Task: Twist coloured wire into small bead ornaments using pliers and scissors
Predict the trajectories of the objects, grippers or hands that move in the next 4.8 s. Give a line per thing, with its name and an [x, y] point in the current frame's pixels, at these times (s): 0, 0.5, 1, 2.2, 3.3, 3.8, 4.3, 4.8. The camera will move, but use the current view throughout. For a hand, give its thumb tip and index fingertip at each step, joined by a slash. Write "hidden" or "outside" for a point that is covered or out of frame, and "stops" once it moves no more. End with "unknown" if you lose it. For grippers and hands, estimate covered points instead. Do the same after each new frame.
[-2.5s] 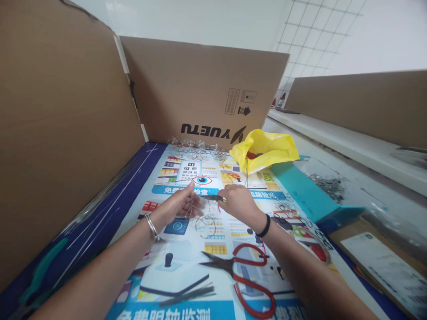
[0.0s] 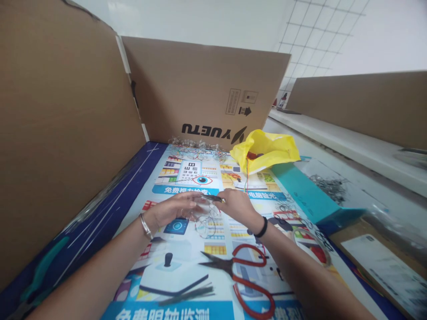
left hand: [198, 203]/[206, 195] [202, 207]/[204, 203] [204, 203]/[203, 204] [200, 200]/[196, 206] stops

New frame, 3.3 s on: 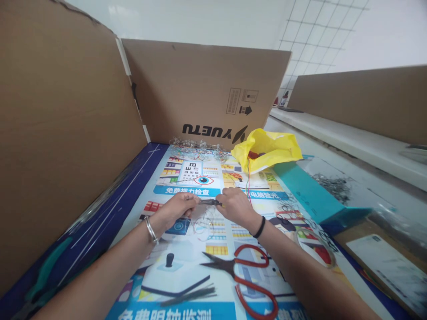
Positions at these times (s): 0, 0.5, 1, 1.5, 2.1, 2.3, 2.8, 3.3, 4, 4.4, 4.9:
left hand: [201, 201]/[196, 207] [201, 201]/[197, 207] [200, 204]/[195, 211] [199, 204]/[194, 208] [198, 197]/[200, 200] [193, 194]/[192, 185] [194, 206]/[201, 199] [191, 198]/[194, 198] [189, 198]/[190, 204] [190, 200]/[192, 202] [189, 198]/[192, 201]
right hand: [218, 204]/[220, 203] [217, 205]/[220, 203] [217, 206]/[218, 205] [216, 206]/[218, 206] [217, 205]/[220, 204] [219, 202]/[222, 201] [216, 200]/[220, 196] [206, 195]/[206, 194] [210, 197]/[209, 201] [210, 199]/[210, 203] [209, 199]/[206, 199]

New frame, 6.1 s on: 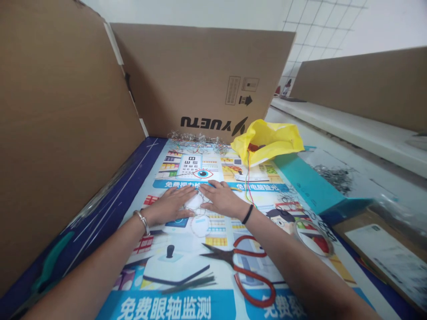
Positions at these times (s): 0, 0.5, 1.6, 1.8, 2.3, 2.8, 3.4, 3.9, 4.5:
left hand: [194, 214]/[198, 192] [182, 185]/[184, 182] [182, 188]/[182, 190] [179, 187]/[179, 189] [189, 193]/[193, 180] [193, 203]/[194, 187] [193, 202]/[194, 185] [185, 189]/[187, 179] [190, 220]/[189, 223]
right hand: [201, 207]/[199, 189] [203, 203]/[199, 187] [205, 195]/[199, 182] [203, 197]/[199, 184] [200, 198]/[195, 185] [200, 202]/[199, 187] [200, 202]/[198, 187] [217, 195]/[213, 188] [228, 191]/[225, 191]

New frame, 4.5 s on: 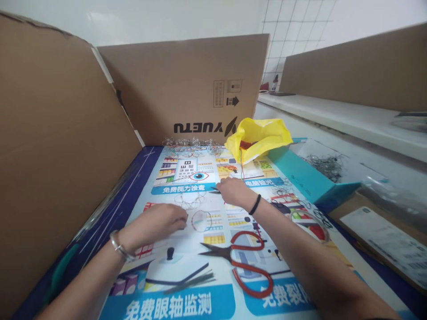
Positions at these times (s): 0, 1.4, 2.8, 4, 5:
left hand: [186, 220]/[186, 224] [188, 263]/[194, 257] [180, 277]/[191, 280] [188, 267]/[192, 274] [178, 259]/[171, 271]
right hand: [224, 190]/[221, 190] [207, 215]/[210, 216] [195, 219]/[191, 220] [208, 260]/[207, 263] [212, 250]/[212, 254]

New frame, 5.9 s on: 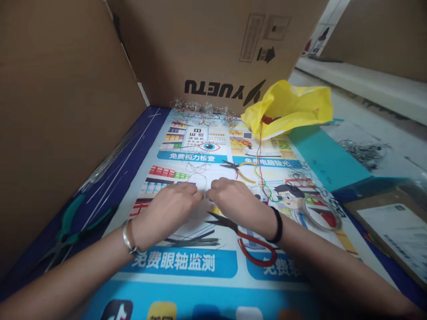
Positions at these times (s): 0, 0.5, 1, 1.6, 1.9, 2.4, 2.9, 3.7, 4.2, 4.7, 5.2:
short thin wire piece: hidden hidden hidden hidden hidden hidden hidden hidden [205, 237] [210, 197] [209, 191]
left hand: [190, 204]/[194, 207] [192, 206]/[193, 208] [186, 203]/[192, 205] [198, 192]/[198, 196] [202, 187]/[200, 190] [202, 183]/[201, 189] [201, 184]/[199, 188] [201, 180]/[200, 183] [190, 189]/[190, 190] [197, 202]/[206, 207] [195, 197]/[196, 202]
right hand: [214, 201]/[215, 204] [216, 202]/[216, 206] [211, 201]/[210, 207] [208, 198]/[210, 197] [209, 192]/[211, 192] [210, 187]/[212, 188] [210, 188]/[210, 189] [213, 232]/[213, 233] [211, 235]/[213, 237] [219, 202]/[217, 206] [222, 194]/[220, 199]

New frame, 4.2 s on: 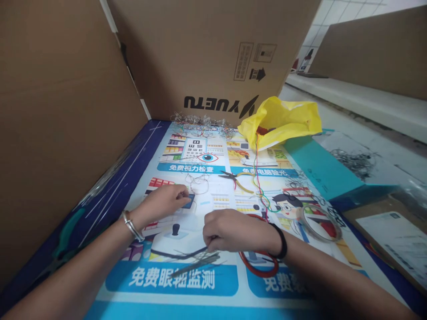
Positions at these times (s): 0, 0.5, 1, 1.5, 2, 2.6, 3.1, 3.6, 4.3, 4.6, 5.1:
red-handled scissors: [255, 255] [255, 255] [255, 255] [255, 255] [255, 255] [255, 255] [255, 255] [252, 253] [241, 238] stops
short thin wire piece: [204, 249] [209, 208] [208, 201] [205, 199] [205, 199] [205, 198] hidden hidden hidden hidden hidden
short thin wire piece: hidden hidden hidden hidden hidden hidden hidden [204, 251] [209, 214] [208, 209] [207, 203]
left hand: [189, 199]/[189, 200] [196, 213]/[204, 217] [194, 208]/[195, 212] [191, 199]/[196, 202] [202, 198]/[201, 200] [203, 195]/[202, 198] [191, 198]/[190, 201] [186, 200]/[183, 205] [197, 208]/[200, 216] [190, 212]/[196, 219] [190, 209]/[195, 212]
right hand: [210, 247]/[213, 249] [218, 213]/[216, 216] [221, 204]/[219, 208] [216, 205]/[213, 206] [209, 202]/[213, 200] [209, 198]/[214, 198] [214, 241]/[208, 234] [210, 248]/[210, 250] [221, 215]/[218, 220] [220, 209]/[218, 213] [219, 205]/[217, 210]

